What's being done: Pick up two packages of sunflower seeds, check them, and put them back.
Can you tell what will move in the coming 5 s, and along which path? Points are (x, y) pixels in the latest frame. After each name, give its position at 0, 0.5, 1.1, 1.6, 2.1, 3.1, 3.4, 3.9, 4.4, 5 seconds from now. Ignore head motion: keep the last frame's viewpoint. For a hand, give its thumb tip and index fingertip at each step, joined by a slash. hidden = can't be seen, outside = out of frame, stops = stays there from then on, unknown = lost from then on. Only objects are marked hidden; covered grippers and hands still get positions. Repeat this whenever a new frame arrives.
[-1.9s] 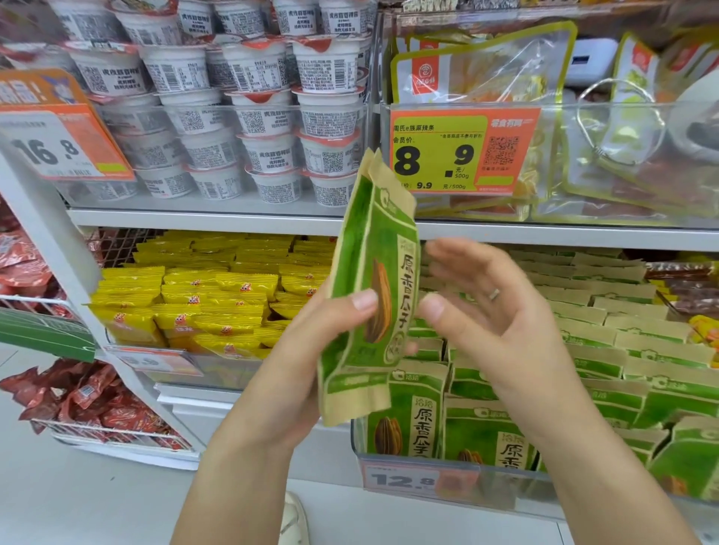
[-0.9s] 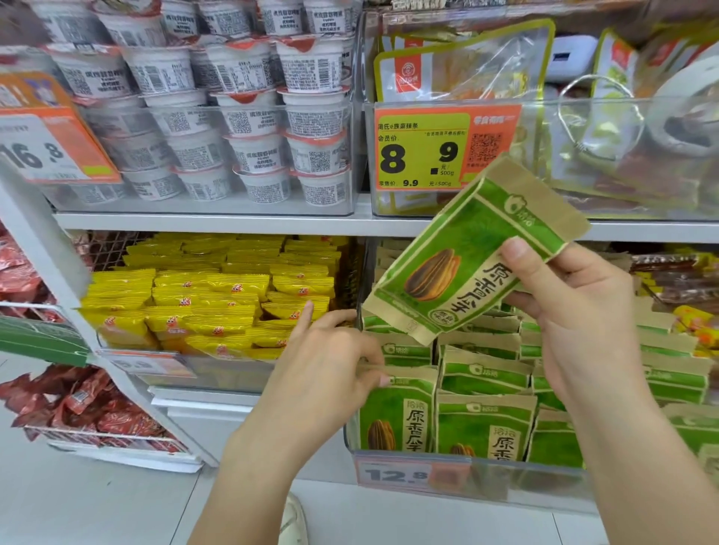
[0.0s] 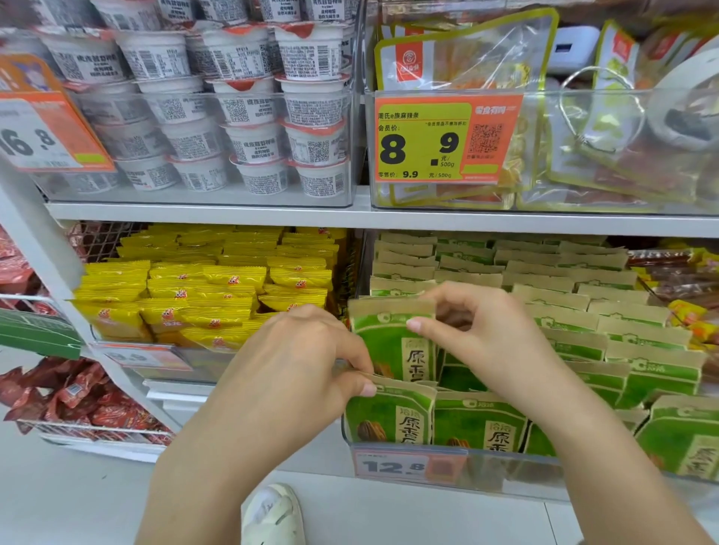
green sunflower seed packet: (395, 346) (392, 364) (388, 393) stops
green sunflower seed packet: (391, 418) (384, 340) (413, 276) (400, 257) (400, 301) (304, 244) (299, 248) (283, 246) (409, 305) (388, 331)
left hand: (392, 372)/(379, 370) (364, 274)/(352, 273) (394, 308)/(383, 286) (375, 272)/(333, 243) (403, 289)/(377, 283) (289, 241)/(287, 250) (283, 242)/(292, 245) (353, 253)/(331, 222) (394, 285)/(423, 279) (398, 282)/(357, 272)
right hand: (403, 321)/(405, 318) (450, 273)/(414, 280) (445, 269)/(426, 250) (425, 291)/(412, 264) (430, 265)/(403, 269) (365, 331)/(366, 336) (364, 327)/(354, 341) (363, 332)/(351, 331) (458, 247)/(438, 260) (412, 269)/(406, 298)

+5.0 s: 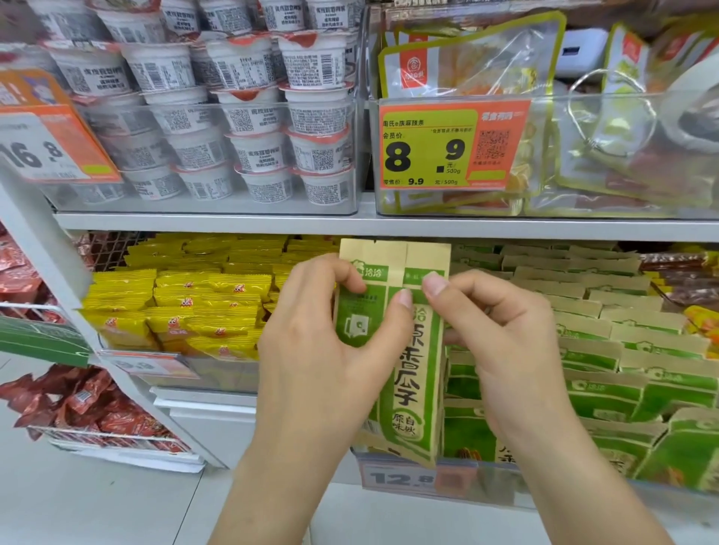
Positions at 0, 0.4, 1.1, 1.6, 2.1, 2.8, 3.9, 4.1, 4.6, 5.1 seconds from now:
green sunflower seed packet: (395, 348) (394, 353) (376, 353) (388, 353) (325, 258) (321, 260) (399, 321) (414, 317) (391, 373) (397, 397)
left hand: (405, 292)/(363, 282) (378, 284)/(375, 292) (383, 293)/(363, 283) (408, 313)/(378, 282) (349, 282)/(305, 256) (340, 278)/(304, 260) (331, 309)/(318, 309) (391, 339)/(403, 324) (388, 372)/(376, 356) (388, 380)/(379, 351)
right hand: (419, 279)/(413, 308) (421, 284)/(405, 311) (399, 301)/(397, 312) (392, 302)/(402, 319) (376, 339)/(382, 344) (380, 336)/(368, 353) (446, 289)/(436, 260) (456, 296)/(447, 279) (409, 338)/(425, 340) (406, 364)/(422, 363)

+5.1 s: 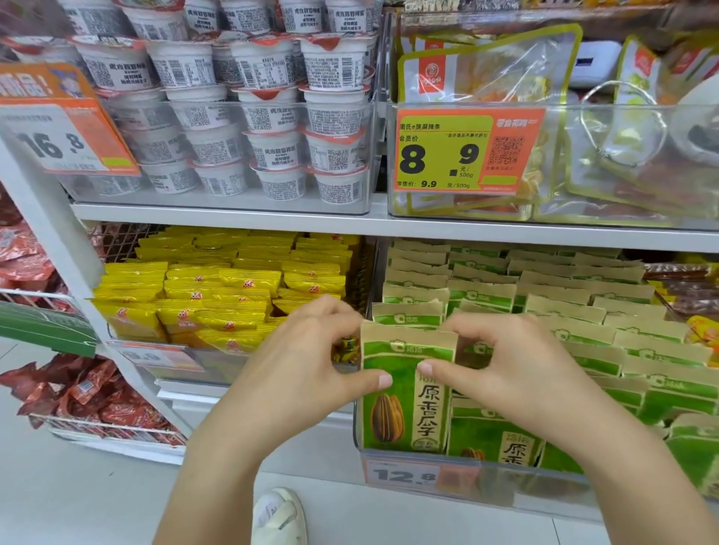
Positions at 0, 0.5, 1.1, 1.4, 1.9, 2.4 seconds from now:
green sunflower seed packet: (406, 393) (408, 419) (404, 426) stops
clear plastic bin of green packets: (548, 382) (548, 382) (548, 382) (548, 382) (528, 395) (508, 331)
left hand: (395, 378)/(386, 348) (407, 373)/(411, 310) (535, 437)/(488, 326) (507, 416)/(491, 339) (442, 462)/(426, 448) (431, 376)/(433, 361)
right hand: (415, 362)/(429, 362) (398, 361)/(402, 358) (609, 463)/(591, 441) (608, 497)/(594, 454) (611, 492)/(630, 480) (578, 389)/(591, 374)

